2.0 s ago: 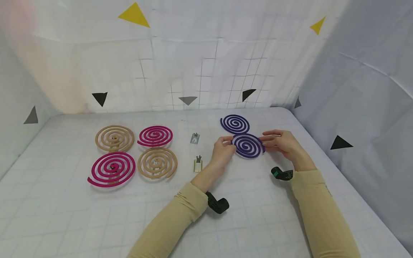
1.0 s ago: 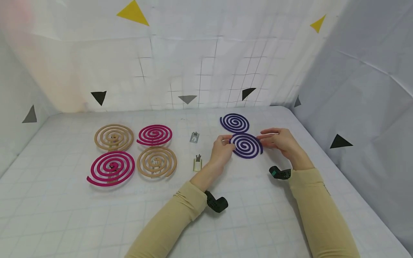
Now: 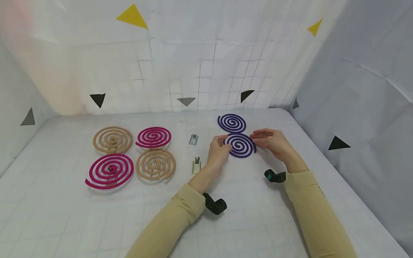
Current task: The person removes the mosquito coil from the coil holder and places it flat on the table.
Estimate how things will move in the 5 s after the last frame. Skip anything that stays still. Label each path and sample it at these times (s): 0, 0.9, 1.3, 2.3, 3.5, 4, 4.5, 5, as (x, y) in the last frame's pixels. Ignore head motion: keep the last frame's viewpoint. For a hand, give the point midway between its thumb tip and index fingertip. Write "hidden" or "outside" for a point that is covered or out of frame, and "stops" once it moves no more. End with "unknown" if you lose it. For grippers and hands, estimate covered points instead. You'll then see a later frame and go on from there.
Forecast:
left hand: (233, 142) (232, 141) (231, 141) (229, 141) (225, 137) (204, 136) (165, 140) (148, 144)
right hand: (259, 136) (257, 136) (257, 136) (256, 135) (251, 126) (240, 125) (214, 134) (188, 137)

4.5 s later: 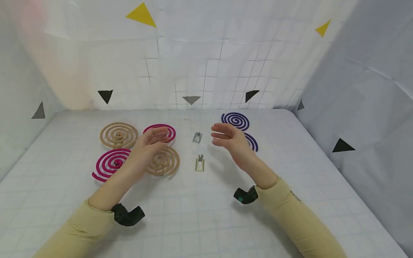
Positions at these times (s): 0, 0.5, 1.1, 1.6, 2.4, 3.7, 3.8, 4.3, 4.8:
tan mosquito coil: (161, 161) (161, 161) (161, 161) (161, 161) (160, 160) (163, 158) (163, 157) (166, 155) (168, 152)
left hand: (170, 137) (153, 140) (145, 145) (147, 150) (149, 153) (149, 152) (149, 152) (152, 152) (154, 151)
right hand: (218, 132) (192, 135) (185, 147) (183, 154) (181, 157) (184, 154) (184, 153) (187, 152) (189, 149)

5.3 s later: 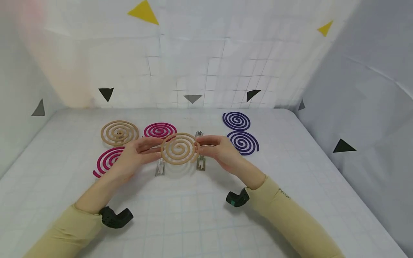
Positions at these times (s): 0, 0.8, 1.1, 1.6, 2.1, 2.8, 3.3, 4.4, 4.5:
tan mosquito coil: (179, 148) (209, 145) (219, 145) (229, 142) (241, 140) (243, 147) (245, 152) (247, 162) (247, 162)
left hand: (165, 148) (196, 145) (207, 143) (218, 140) (230, 137) (233, 145) (234, 150) (237, 157) (237, 157)
right hand: (201, 146) (231, 142) (241, 142) (250, 139) (261, 138) (263, 143) (264, 147) (265, 155) (265, 155)

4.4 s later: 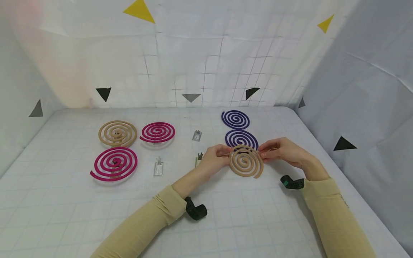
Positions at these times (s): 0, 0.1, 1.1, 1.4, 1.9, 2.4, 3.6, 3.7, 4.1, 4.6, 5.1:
tan mosquito coil: (246, 161) (246, 161) (249, 167) (251, 169) (252, 170) (251, 170) (248, 166) stops

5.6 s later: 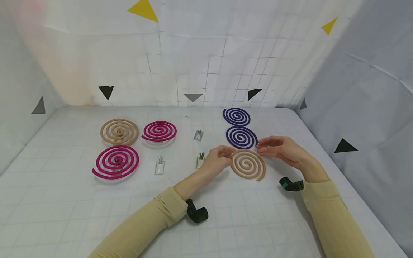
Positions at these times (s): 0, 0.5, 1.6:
left hand: (238, 157) (237, 153) (154, 121)
right hand: (265, 146) (262, 138) (213, 120)

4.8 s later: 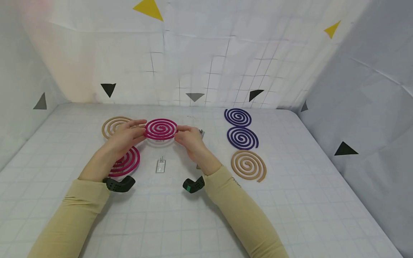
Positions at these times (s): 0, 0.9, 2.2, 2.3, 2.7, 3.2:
pink mosquito coil: (161, 129) (160, 129) (176, 116) (179, 114) (190, 113) (212, 110)
left hand: (149, 125) (148, 124) (161, 113) (164, 113) (178, 111) (201, 110)
right hand: (179, 131) (180, 129) (197, 115) (200, 113) (213, 113) (233, 111)

